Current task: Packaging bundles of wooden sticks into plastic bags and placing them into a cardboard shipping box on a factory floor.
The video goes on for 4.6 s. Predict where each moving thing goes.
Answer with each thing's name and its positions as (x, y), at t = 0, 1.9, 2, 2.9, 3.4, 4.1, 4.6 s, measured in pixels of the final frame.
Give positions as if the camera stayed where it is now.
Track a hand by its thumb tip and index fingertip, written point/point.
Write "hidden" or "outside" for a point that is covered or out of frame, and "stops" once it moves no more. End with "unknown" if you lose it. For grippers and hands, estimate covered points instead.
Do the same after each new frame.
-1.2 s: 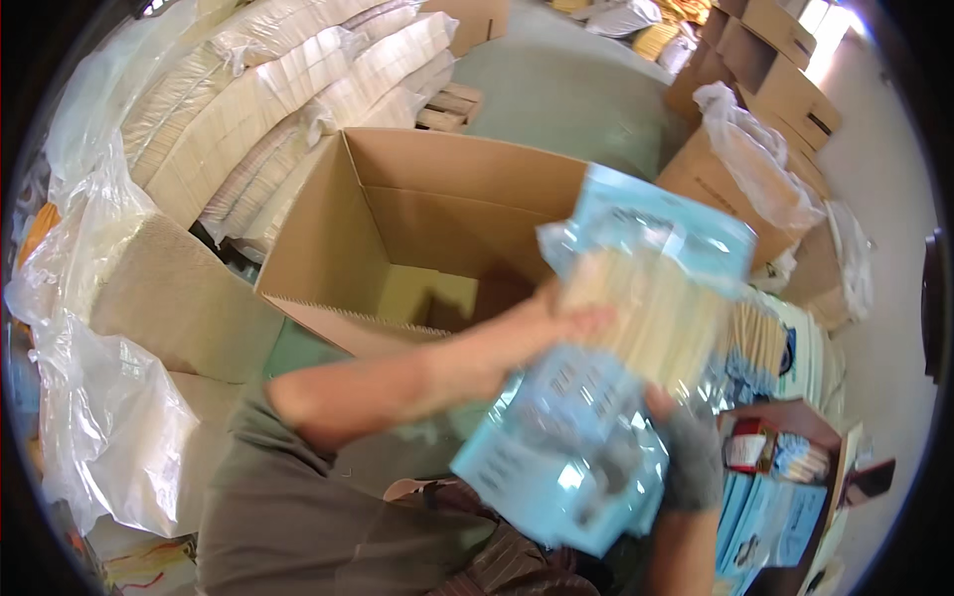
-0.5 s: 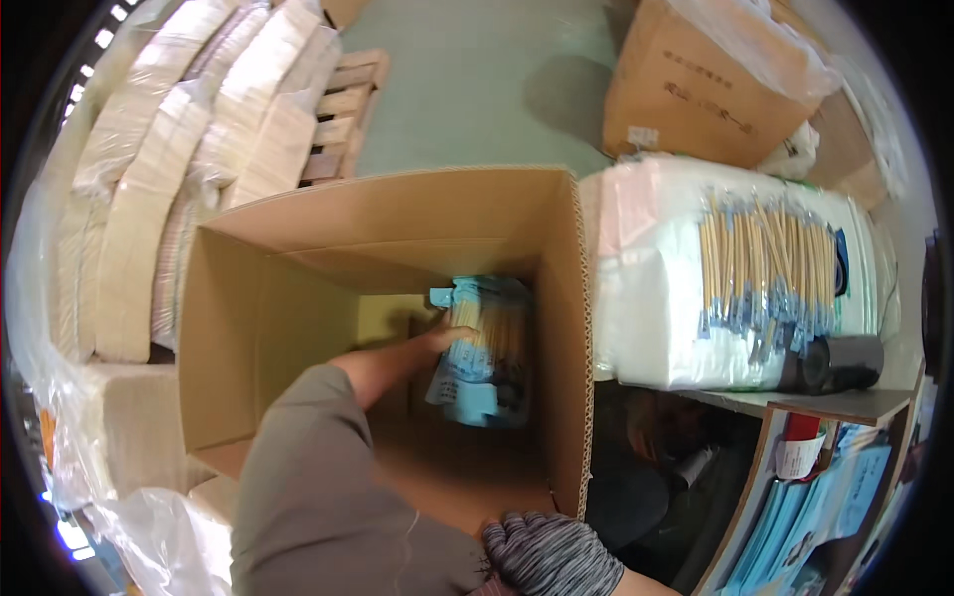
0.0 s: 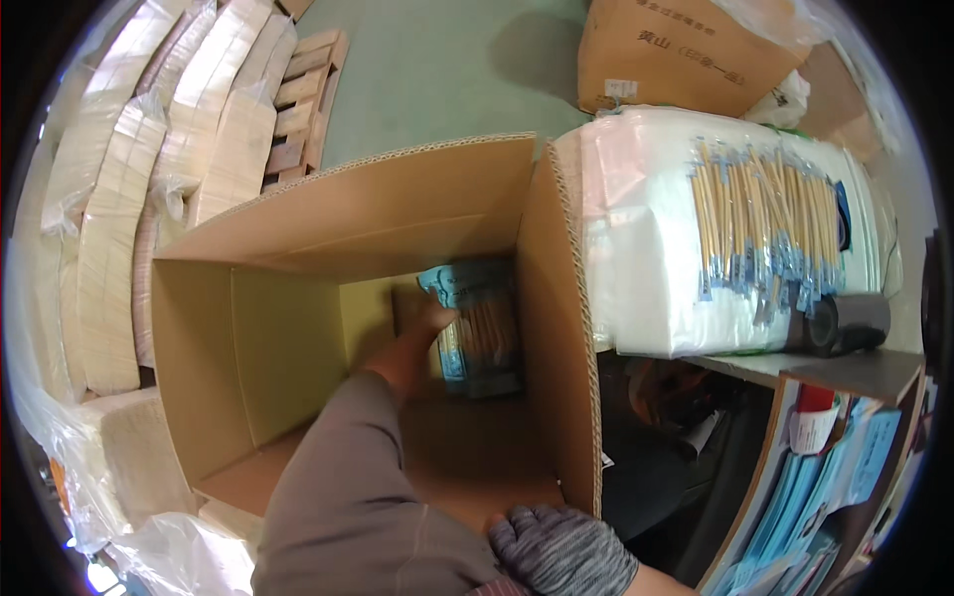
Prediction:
left hand: (455, 315)/(430, 282) outside outside outside outside outside outside/(751, 590)
right hand: (515, 552)/(506, 525) (470, 530)/(464, 528) (470, 531)/(464, 528) outside unknown

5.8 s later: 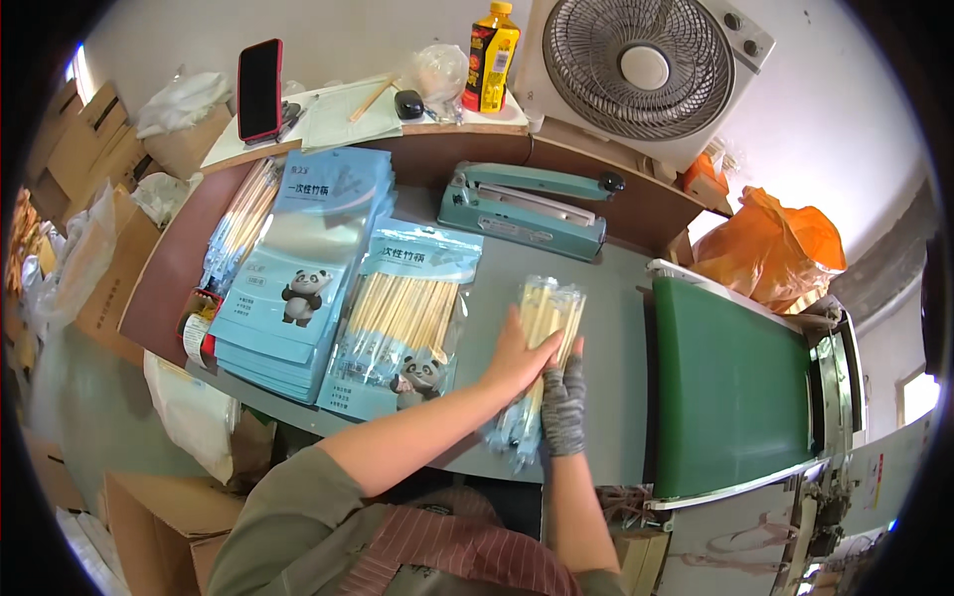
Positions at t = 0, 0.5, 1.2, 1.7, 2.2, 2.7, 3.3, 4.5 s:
bundle of wrapped chopsticks: (537, 365) (612, 317) (521, 477) (461, 499) (455, 502) (477, 510) (476, 505) (486, 523)
left hand: (556, 338)/(516, 310) (599, 386)/(576, 249) (541, 482)/(558, 457) (287, 304)/(273, 298) (299, 306)/(287, 296) (297, 308)/(287, 297) (281, 337)/(285, 317) (271, 288)/(279, 274)
right hand: (559, 355)/(578, 339) (599, 365)/(619, 299) (564, 424)/(570, 355) (496, 420)/(478, 423) (491, 425)/(472, 426) (512, 439)/(491, 436) (514, 434)/(495, 431) (526, 457)/(507, 448)

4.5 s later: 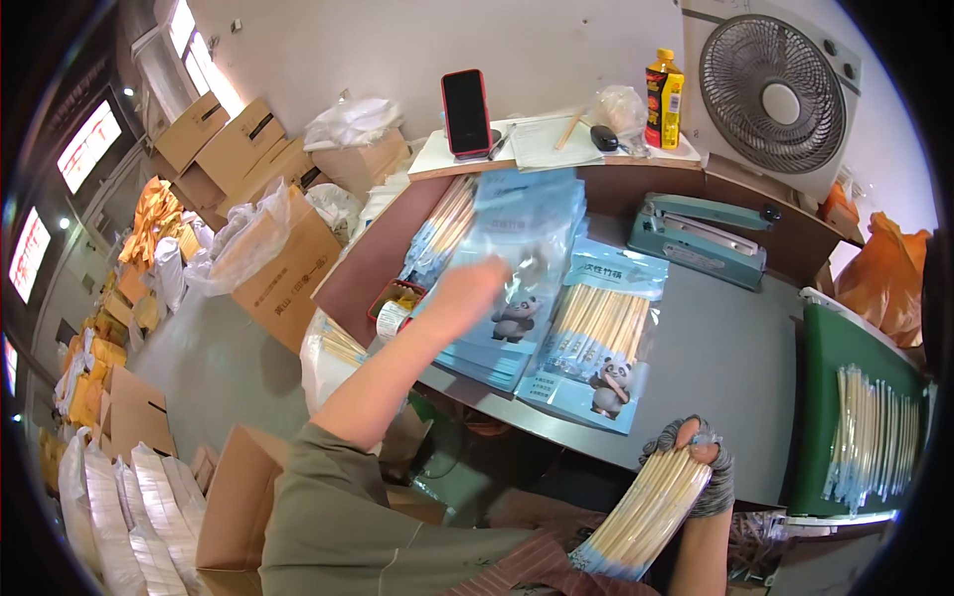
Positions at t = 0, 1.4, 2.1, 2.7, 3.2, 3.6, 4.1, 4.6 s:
filled blue panda chopstick bag: (599, 334) (599, 334) (599, 334) (599, 334) (599, 334) (599, 334) (607, 333) (615, 461)
bundle of wrapped chopsticks: (647, 514) (645, 512) (682, 427) (726, 367) (651, 333) (602, 311) (617, 305) (619, 457)
blue panda plastic bag: (514, 253) (673, 350) (696, 409) (773, 342) (692, 250) (606, 318) (621, 309) (622, 456)
left hand: (478, 285)/(488, 275) (685, 461)/(698, 449) (618, 477)/(628, 454) (767, 259)/(770, 240) (603, 205)/(629, 191) (551, 414)/(587, 399) (552, 373)/(570, 362) (576, 562)/(594, 558)
right hand: (697, 449)/(681, 441) (671, 452)/(673, 435) (697, 502)/(712, 475) (869, 350)/(856, 349) (779, 282)/(768, 287) (640, 427)/(645, 394) (644, 452)/(621, 457) (656, 483)/(624, 483)

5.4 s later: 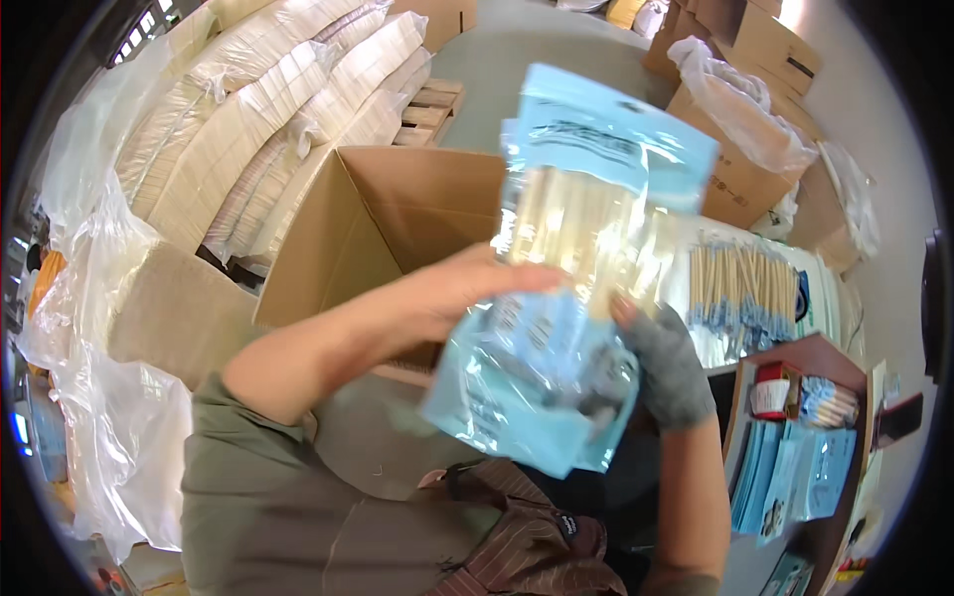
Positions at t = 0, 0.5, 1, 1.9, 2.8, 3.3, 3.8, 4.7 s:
filled blue panda chopstick bag: (574, 298) (445, 317) (488, 319) hidden hidden hidden hidden hidden
bundle of wrapped chopsticks: (574, 261) (449, 310) hidden hidden hidden hidden hidden hidden
blue panda plastic bag: (574, 268) (444, 315) (491, 317) hidden hidden hidden hidden hidden
wrapped chopstick pair: hidden hidden hidden outside (688, 548) (642, 529) (611, 542) (556, 562)
left hand: (556, 279)/(575, 273) (439, 314)/(441, 318) (489, 288)/(489, 282) outside outside outside outside outside
right hand: (623, 312)/(613, 293) (586, 368)/(582, 318) (571, 367)/(573, 327) unknown

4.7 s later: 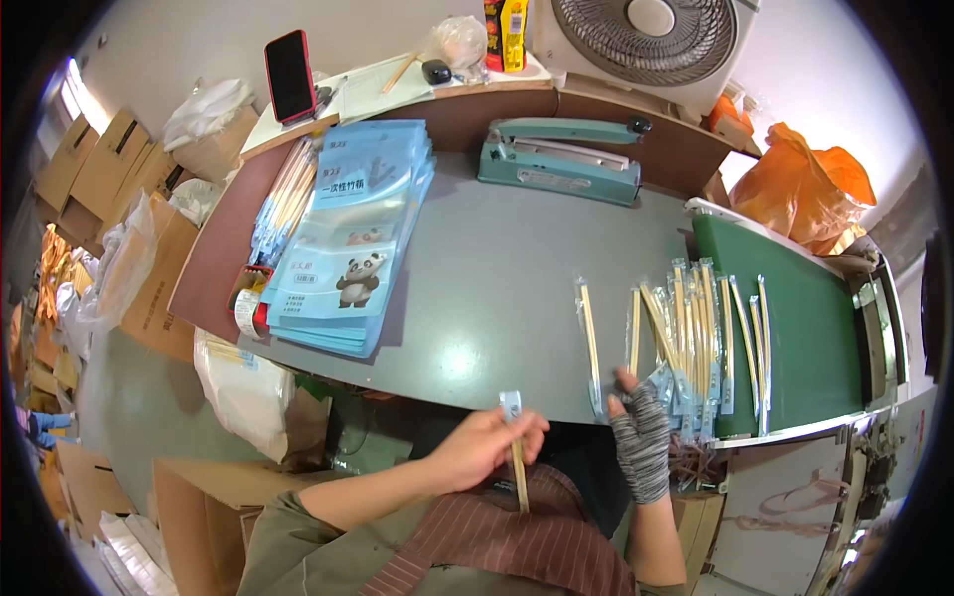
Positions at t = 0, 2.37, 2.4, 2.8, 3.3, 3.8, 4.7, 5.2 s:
bundle of wrapped chopsticks: (683, 346) (693, 350) (690, 350) (572, 285) (472, 269) (472, 269) (526, 278) (558, 306)
left hand: (525, 409)/(542, 423) (684, 342)/(647, 288) (688, 340)/(651, 286) (580, 281)/(549, 226) (299, 202)/(295, 193) (303, 202)/(295, 204) (535, 271)/(498, 236) (578, 329)/(532, 245)
right hand: (612, 399)/(619, 374) (660, 420)/(683, 396) (655, 415)/(678, 388) (562, 383)/(586, 337) (605, 281)/(627, 258) (573, 259)/(600, 236) (554, 253)/(578, 248) (576, 298)/(573, 284)

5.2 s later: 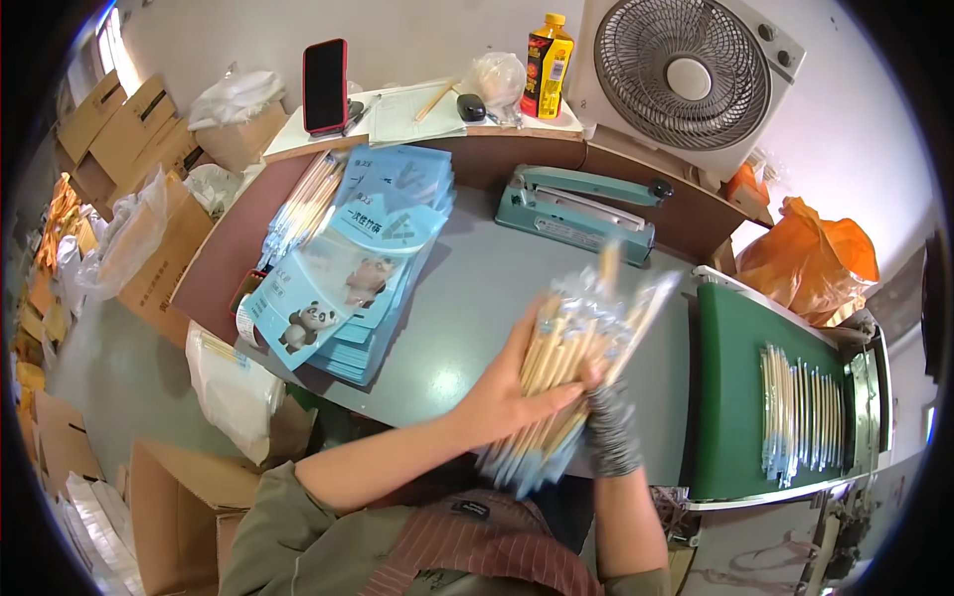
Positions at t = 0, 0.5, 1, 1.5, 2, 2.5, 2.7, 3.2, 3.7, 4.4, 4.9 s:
bundle of wrapped chopsticks: (563, 380) (588, 360) (498, 467) (483, 490) (507, 503) (524, 510) (521, 510) (530, 523) (541, 546) (495, 490) (493, 391)
blue panda plastic bag: (340, 276) (340, 276) (340, 276) (336, 273) (366, 247) (367, 245) (369, 247) (364, 246) (473, 297) (510, 347) (488, 329)
left hand: (577, 397)/(543, 305) (575, 406)/(570, 320) (532, 450)/(535, 454) (295, 357)/(308, 332) (368, 300)/(352, 294) (347, 314)/(348, 306) (347, 303)/(341, 292) (306, 271)/(312, 259) (498, 398)/(503, 392) (502, 466)/(522, 454) (467, 436)/(471, 389)
right hand: (579, 364)/(576, 345) (558, 377)/(579, 330) (555, 393)/(534, 376) (549, 416)/(536, 410) (563, 427)/(554, 423) (582, 437)/(569, 430) (576, 434)/(562, 429) (585, 453)/(572, 443) (604, 479)/(590, 460) (519, 457)/(516, 432) (545, 436)/(566, 400)

